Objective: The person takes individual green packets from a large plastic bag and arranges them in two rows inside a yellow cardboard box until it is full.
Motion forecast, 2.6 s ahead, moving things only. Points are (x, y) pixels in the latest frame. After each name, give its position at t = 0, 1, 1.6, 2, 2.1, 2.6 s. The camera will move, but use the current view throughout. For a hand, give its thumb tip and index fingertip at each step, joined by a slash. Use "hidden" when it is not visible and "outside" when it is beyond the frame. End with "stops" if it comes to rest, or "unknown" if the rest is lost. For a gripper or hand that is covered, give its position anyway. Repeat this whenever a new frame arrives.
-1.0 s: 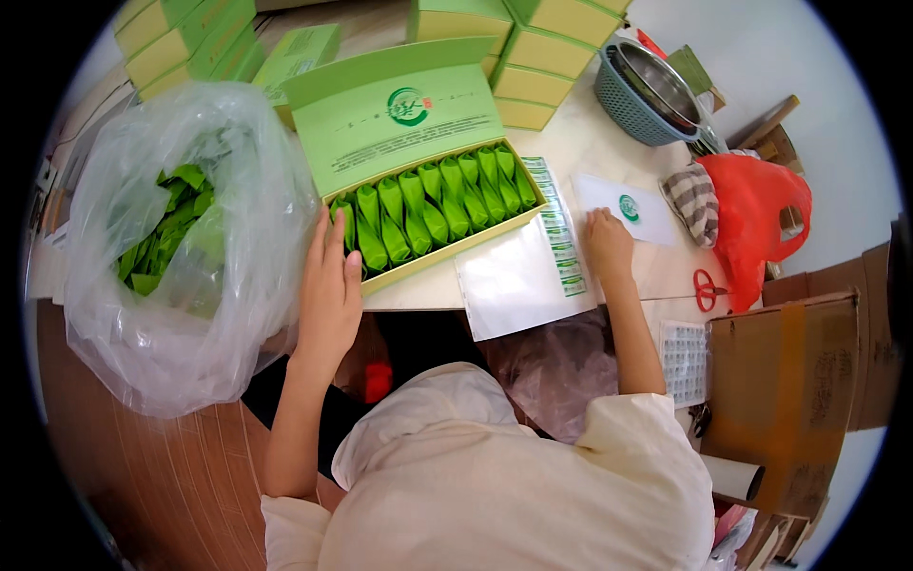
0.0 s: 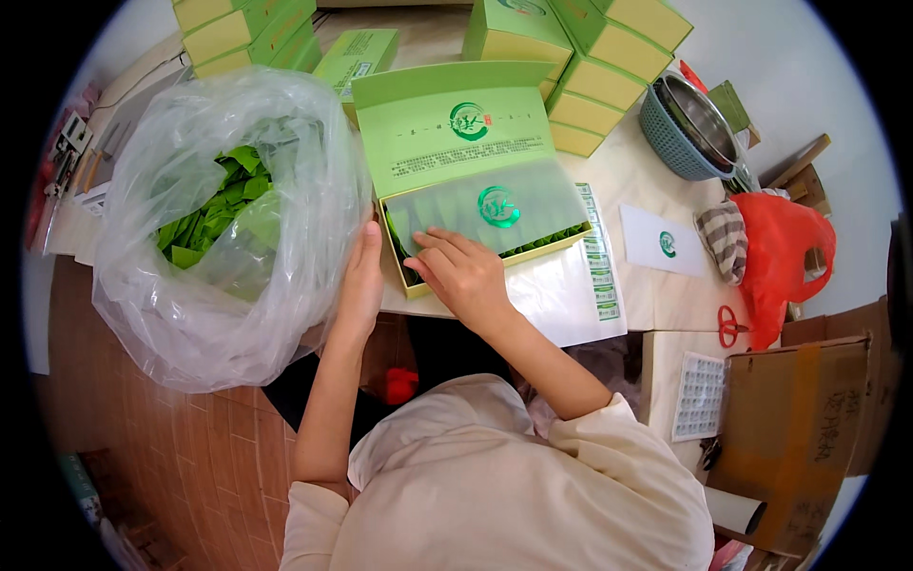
green and yellow cardboard box with hinged lid: (482, 221) (515, 225) (487, 220) (494, 223) (495, 226) (589, 218)
left hand: (357, 226)/(365, 206) (407, 197)/(450, 206) (465, 287)/(481, 227) (393, 210)/(390, 200) (398, 217)/(395, 216) (464, 316)/(437, 215)
right hand: (414, 261)/(425, 251) (666, 192)/(627, 168) (557, 258)/(549, 196) (483, 312)/(504, 241) (480, 321)/(499, 250) (569, 270)/(606, 229)

